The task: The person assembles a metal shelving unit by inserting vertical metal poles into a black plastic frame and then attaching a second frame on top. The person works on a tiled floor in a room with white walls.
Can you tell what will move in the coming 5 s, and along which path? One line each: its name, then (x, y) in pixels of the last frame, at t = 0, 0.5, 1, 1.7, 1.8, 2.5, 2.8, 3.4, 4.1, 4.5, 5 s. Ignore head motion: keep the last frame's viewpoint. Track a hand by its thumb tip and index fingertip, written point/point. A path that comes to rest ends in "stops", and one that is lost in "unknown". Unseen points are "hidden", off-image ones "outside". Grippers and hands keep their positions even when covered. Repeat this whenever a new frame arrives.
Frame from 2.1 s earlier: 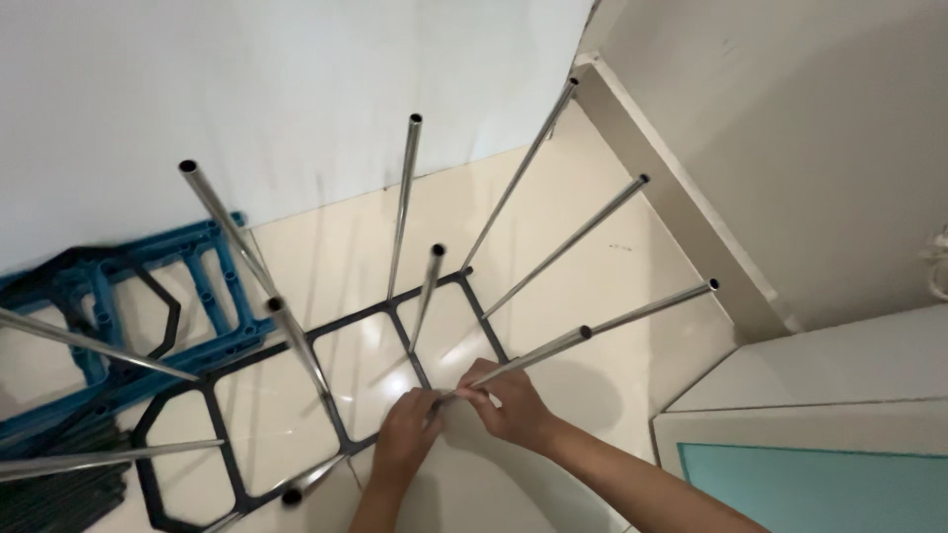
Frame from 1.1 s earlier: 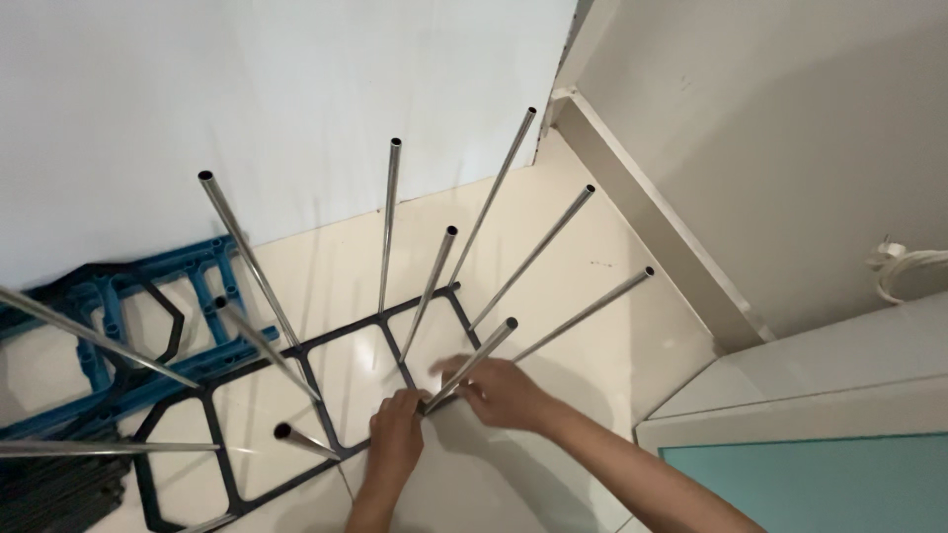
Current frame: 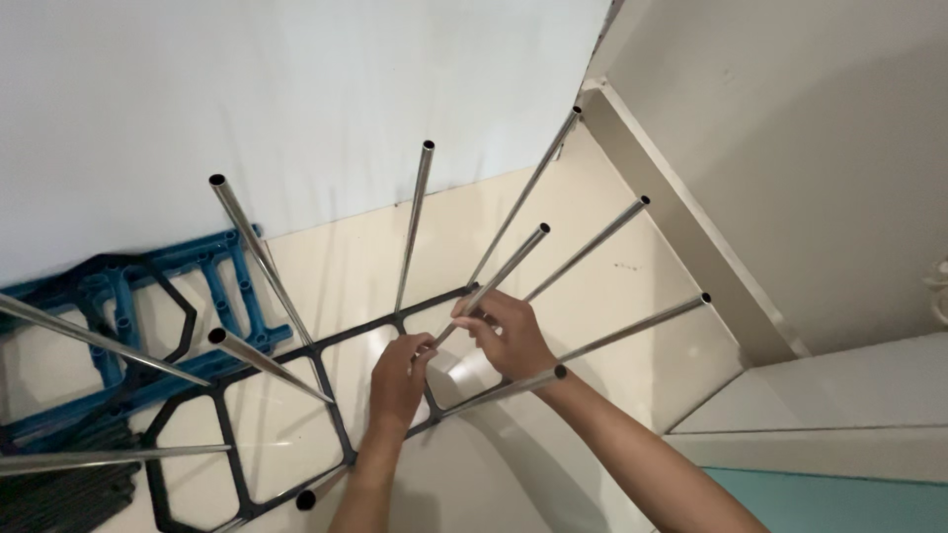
left hand: (432, 352)/(427, 339) (424, 356)/(422, 345) (397, 346)/(394, 320) (392, 296)/(390, 285) (391, 297)/(390, 282) (383, 304)/(381, 289) (355, 318)/(351, 297) (479, 454)/(491, 458) (541, 383)/(542, 369) (543, 374)/(545, 366) (534, 380)/(537, 369)
right hand: (459, 320)/(457, 316) (450, 327)/(447, 323) (454, 332)/(449, 323) (386, 254)/(386, 252) (385, 255)/(386, 252) (402, 259)/(392, 245) (452, 283)/(437, 261) (547, 371)/(527, 373) (583, 338)/(586, 348) (572, 341)/(574, 357) (580, 361)/(578, 359)

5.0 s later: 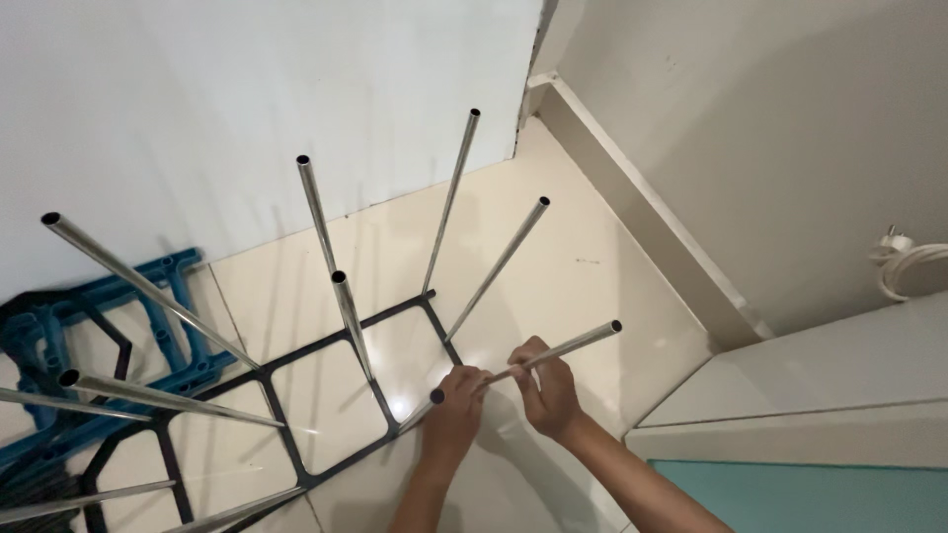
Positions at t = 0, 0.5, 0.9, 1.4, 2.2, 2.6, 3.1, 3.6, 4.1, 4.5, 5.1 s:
left hand: (480, 386)/(484, 374) (458, 344)/(444, 313) (459, 324)/(458, 317) (467, 338)/(469, 330) (453, 302)/(440, 284) (452, 293)/(452, 280) (450, 299)/(448, 288) (456, 373)/(450, 345) outside outside outside
right hand: (517, 366)/(516, 364) (506, 291)/(510, 266) (471, 283)/(474, 282) (482, 299)/(483, 300) (484, 239)/(482, 218) (483, 241)/(479, 237) (474, 250)/(468, 249) (471, 235)/(449, 223) (619, 140)/(580, 146) outside outside

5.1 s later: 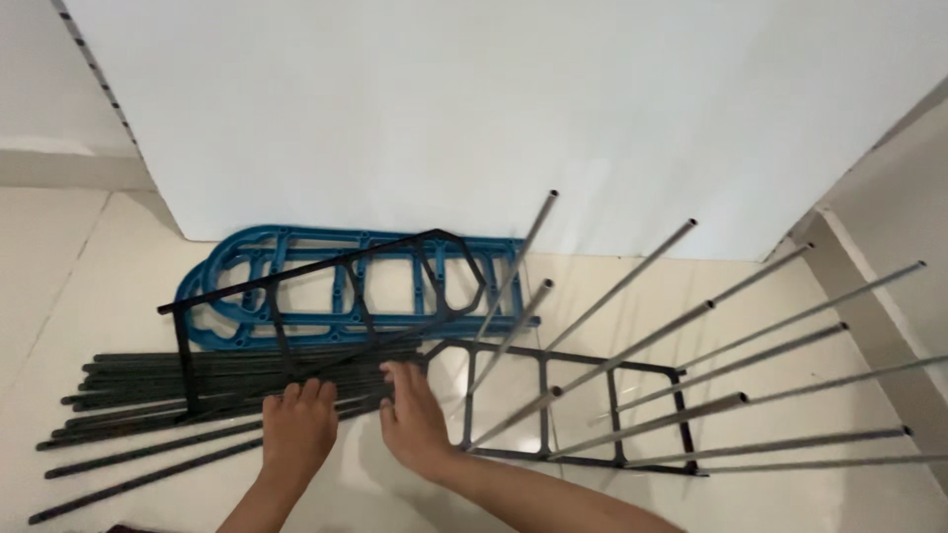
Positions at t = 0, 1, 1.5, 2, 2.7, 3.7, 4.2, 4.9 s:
black plastic ladder-shaped frame: (318, 314) (319, 320) (349, 232) (412, 146) (453, 164) (607, 203) (645, 316) (701, 341)
left hand: (325, 405)/(323, 402) (309, 366)/(311, 363) (243, 324)/(251, 325) (263, 232)/(286, 245) (338, 237)/(373, 251) (536, 296)/(532, 302) (531, 288)/(533, 270) (551, 359)/(438, 245)
right hand: (386, 403)/(386, 366) (411, 330)/(409, 317) (404, 401)/(398, 336) (577, 486)/(550, 430) (673, 447)/(642, 378) (828, 326)/(771, 324) (907, 329)/(858, 296) (943, 341)/(899, 313)

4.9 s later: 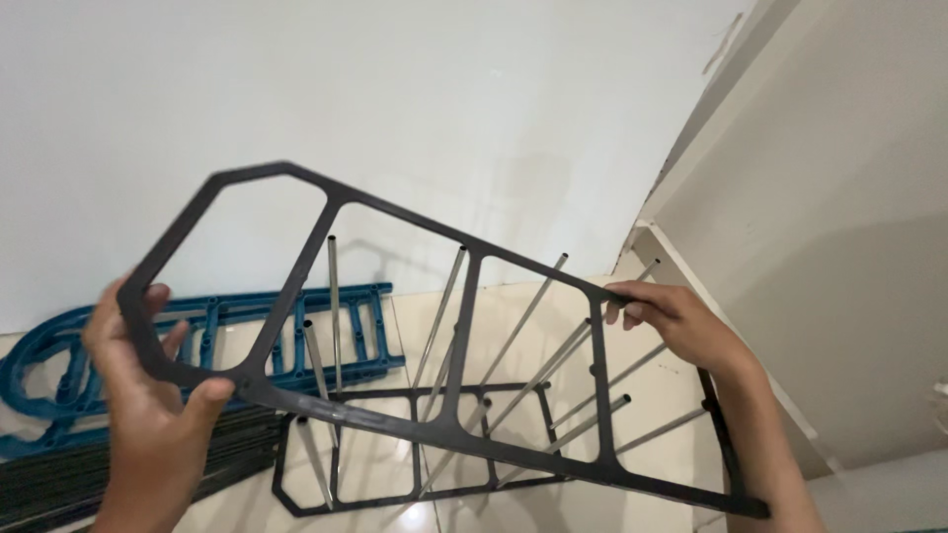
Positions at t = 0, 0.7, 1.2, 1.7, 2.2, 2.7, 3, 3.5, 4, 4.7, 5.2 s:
black plastic ladder-shaped frame: (444, 338) (460, 342) (457, 298) (455, 311) (470, 311) (465, 319) (464, 326) (467, 327) (464, 326) (464, 324) (459, 307)
left hand: (244, 367)/(137, 290) (267, 436)/(278, 378) (275, 400)/(280, 367) (277, 400)/(276, 364) (263, 348)/(278, 284) (301, 341)/(312, 306) (293, 340)/(316, 301) (281, 355)/(304, 321) (295, 340)/(318, 327) (305, 335)/(318, 312) (302, 337)/(315, 316)
right hand: (626, 304)/(601, 290) (644, 308)/(622, 289) (669, 357)/(655, 315) (625, 383)/(617, 366) (622, 395)/(623, 372) (627, 402)/(627, 383) (632, 408)/(625, 382) (626, 411)/(626, 392) (617, 409)/(606, 387) (439, 362)/(440, 314) (451, 320)/(459, 325)

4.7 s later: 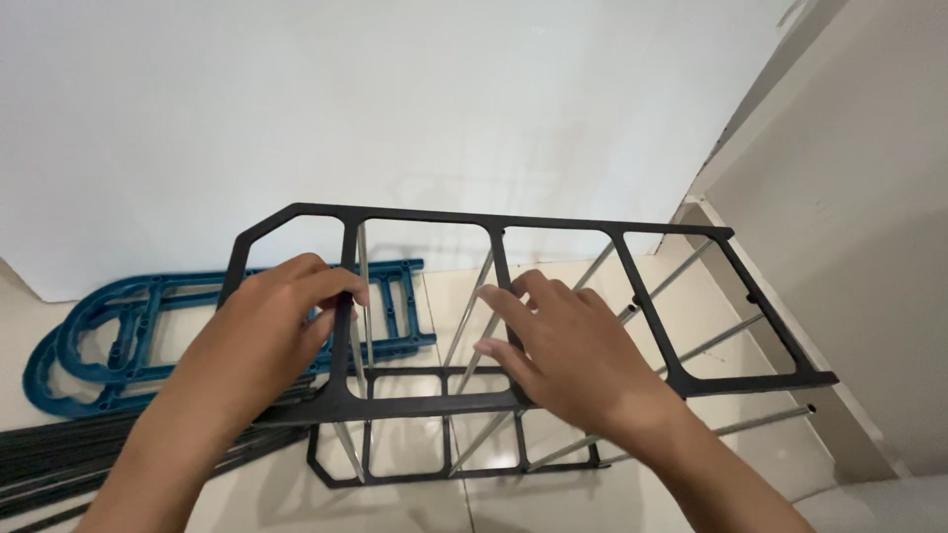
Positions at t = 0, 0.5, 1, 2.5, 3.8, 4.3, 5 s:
left hand: (352, 316)/(363, 292) (348, 318)/(360, 296) (352, 315)/(369, 289) (346, 320)/(369, 277) (342, 286)/(366, 265) (346, 294)/(357, 264) (349, 291)/(329, 274)
right hand: (487, 345)/(486, 296) (498, 302)/(505, 308) (501, 308)/(499, 312) (516, 292)/(496, 294) (500, 295)/(490, 296) stops

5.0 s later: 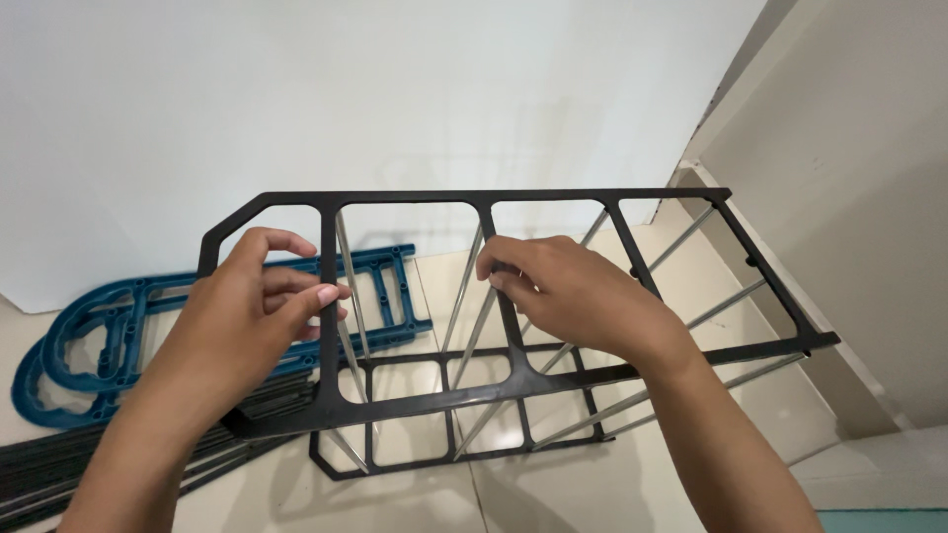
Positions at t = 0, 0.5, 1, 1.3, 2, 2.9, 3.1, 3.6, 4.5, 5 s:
black plastic ladder-shaped frame: (505, 290) (502, 292) (488, 293) (483, 291) (476, 293) (485, 290) (483, 291) (478, 285) (472, 298) (463, 300)
left hand: (333, 281)/(311, 264) (329, 278)/(302, 255) (280, 397)/(300, 352) (289, 423)/(291, 348) (309, 414)/(314, 358) (311, 421)/(320, 360) (310, 422)/(318, 361) (299, 415)/(286, 363) (297, 448)/(276, 426) (317, 416)/(331, 397)
right hand: (495, 277)/(487, 278) (496, 279)/(477, 262) (377, 437)/(355, 365) (361, 413)/(335, 373) (359, 413)/(337, 381) (376, 408)/(349, 376) (370, 413)/(348, 378) (362, 390)/(315, 345) (354, 410)/(310, 362) (355, 421)/(303, 375)

